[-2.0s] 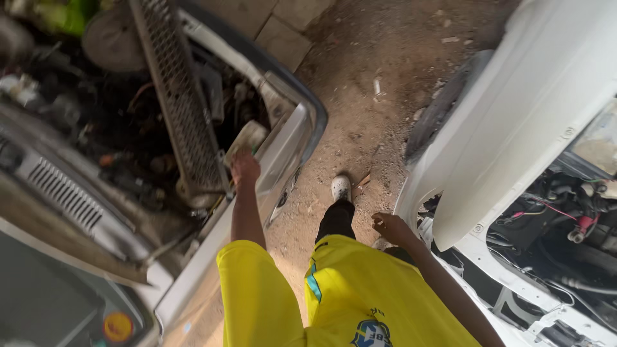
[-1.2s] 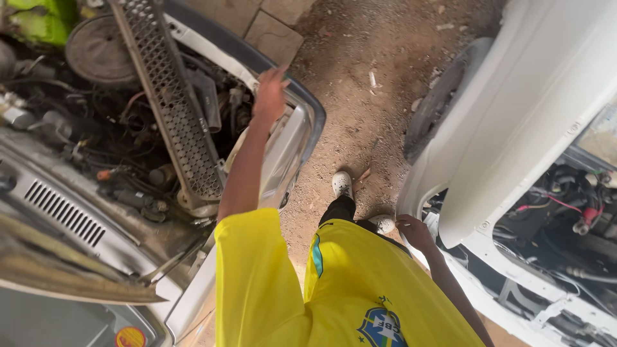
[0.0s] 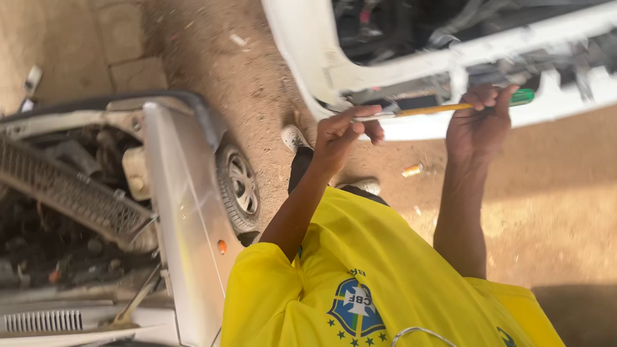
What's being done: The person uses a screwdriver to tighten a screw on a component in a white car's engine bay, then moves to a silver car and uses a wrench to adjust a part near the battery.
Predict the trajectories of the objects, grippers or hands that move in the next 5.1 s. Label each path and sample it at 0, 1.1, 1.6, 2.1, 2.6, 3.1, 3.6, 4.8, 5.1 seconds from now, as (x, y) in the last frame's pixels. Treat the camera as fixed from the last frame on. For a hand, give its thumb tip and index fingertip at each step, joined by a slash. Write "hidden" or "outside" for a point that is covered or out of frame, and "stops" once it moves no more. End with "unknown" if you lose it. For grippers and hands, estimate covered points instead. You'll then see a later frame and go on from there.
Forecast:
green-handled screwdriver with yellow shaft: (448, 107) outside outside outside outside outside outside outside outside
left hand: (359, 129)/(375, 113) outside outside outside outside outside outside outside outside
right hand: (517, 88)/(502, 90) outside outside outside outside outside outside outside outside

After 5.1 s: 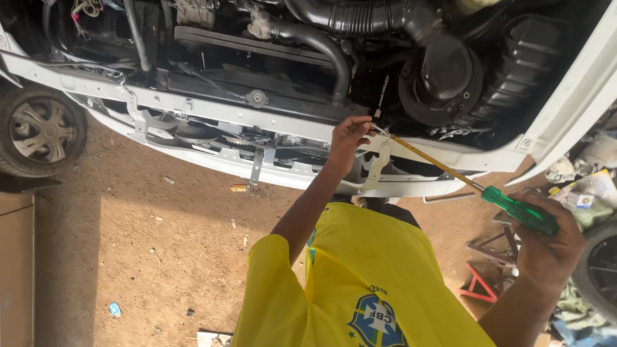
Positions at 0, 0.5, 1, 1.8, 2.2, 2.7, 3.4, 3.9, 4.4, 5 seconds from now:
green-handled screwdriver with yellow shaft: (463, 179) (378, 205) (331, 135) outside outside outside outside outside outside outside
left hand: (367, 125)/(370, 120) (306, 146)/(308, 142) (275, 113)/(277, 109) (298, 11)/(302, 3) (297, 15)/(301, 10) (296, 18)/(299, 13) stops
right hand: (513, 222)/(530, 207) (405, 246)/(425, 239) (325, 149)/(358, 138) outside outside outside outside outside outside outside

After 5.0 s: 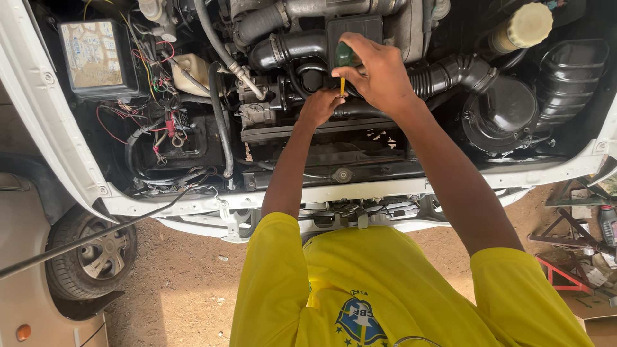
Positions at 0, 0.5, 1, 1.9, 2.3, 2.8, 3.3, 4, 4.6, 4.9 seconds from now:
right hand: (333, 72)/(343, 37) (334, 68)/(348, 38) (330, 68)/(338, 39) (323, 61)/(338, 34) (334, 60)/(334, 40) (337, 28)/(340, 63) (345, 26)/(344, 61) (340, 22)/(338, 54) (327, 44)/(344, 67) (330, 27)/(332, 38)

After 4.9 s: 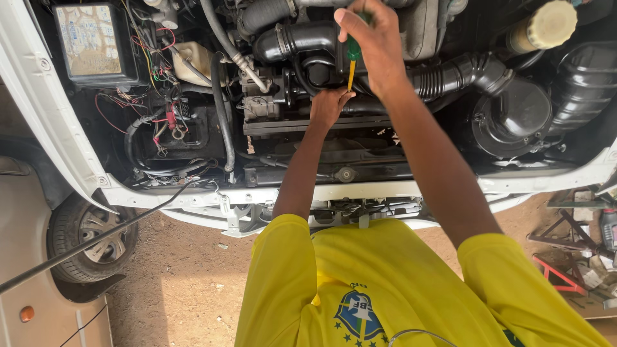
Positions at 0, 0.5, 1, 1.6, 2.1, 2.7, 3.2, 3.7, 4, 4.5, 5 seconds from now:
green-handled screwdriver with yellow shaft: (353, 58) (349, 69) (358, 67) (358, 56) (354, 51) (359, 67) (460, 64) (399, 111) (324, 137) (465, 190) (411, 194)
left hand: (355, 94)/(348, 91) (356, 95)/(346, 95) (354, 92)/(344, 97) (355, 88)/(344, 94) (355, 87)/(344, 91) (351, 92)/(344, 93) (337, 98)/(331, 86) (305, 115)/(324, 106) (244, 86)/(272, 89) (367, 152)/(384, 144) (373, 203)/(396, 192)
right hand: (341, 21)/(342, 33) (328, 41)/(336, 59) (360, 29)/(364, 61) (359, 5)/(357, 36) outside/(347, 21) (359, 55)/(371, 66) (611, 9)/(584, 36) (514, 99)/(502, 112) (390, 177)/(372, 182) (451, 191)/(467, 175) (454, 198)/(472, 181)

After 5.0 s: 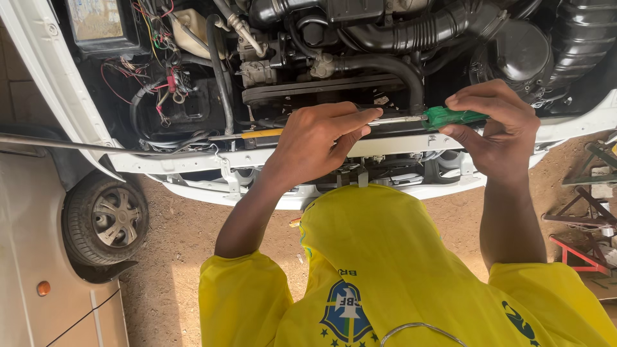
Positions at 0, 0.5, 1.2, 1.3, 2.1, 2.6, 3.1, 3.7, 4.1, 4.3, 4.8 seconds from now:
green-handled screwdriver with yellow shaft: (395, 120) (386, 128) (397, 130) (405, 133) (466, 152) (504, 152) (480, 133) (479, 144) (476, 153) (467, 160) (434, 165)
left hand: (358, 129)/(378, 112) (374, 140)/(372, 127) (387, 147)/(383, 136) (379, 142)/(370, 138) (408, 168)/(403, 159) (373, 145)/(381, 150) (353, 142)/(364, 133) (354, 134)/(359, 131) (361, 134)/(367, 129) (353, 131)/(361, 126) (343, 118)/(352, 117)
right hand: (438, 127)/(454, 105) (419, 131)/(431, 115) (415, 136)/(419, 119) (434, 134)/(440, 117) (574, 135)/(539, 138) outside/(591, 165) (594, 115)/(566, 137) (589, 150)/(566, 165) (585, 175)/(560, 182) (560, 188)/(544, 193) (475, 216)/(472, 212)

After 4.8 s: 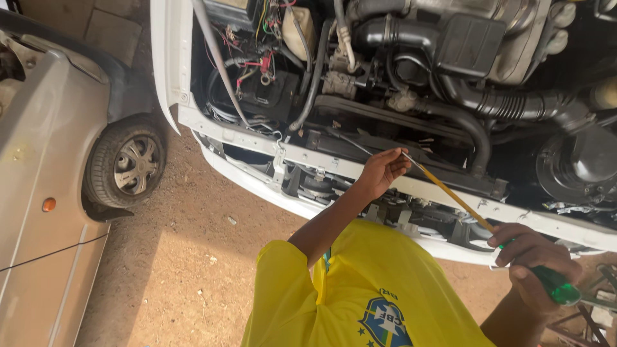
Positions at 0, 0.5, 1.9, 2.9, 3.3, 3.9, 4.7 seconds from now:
green-handled screwdriver with yellow shaft: (477, 217) (494, 214) (461, 196) outside outside outside outside
left hand: (395, 149)/(404, 151) (415, 133)/(422, 138) (469, 142)/(481, 131) (593, 204)/(599, 212) outside outside outside
right hand: (514, 274)/(511, 269) (530, 253)/(548, 247) (442, 244)/(456, 231) outside outside outside outside

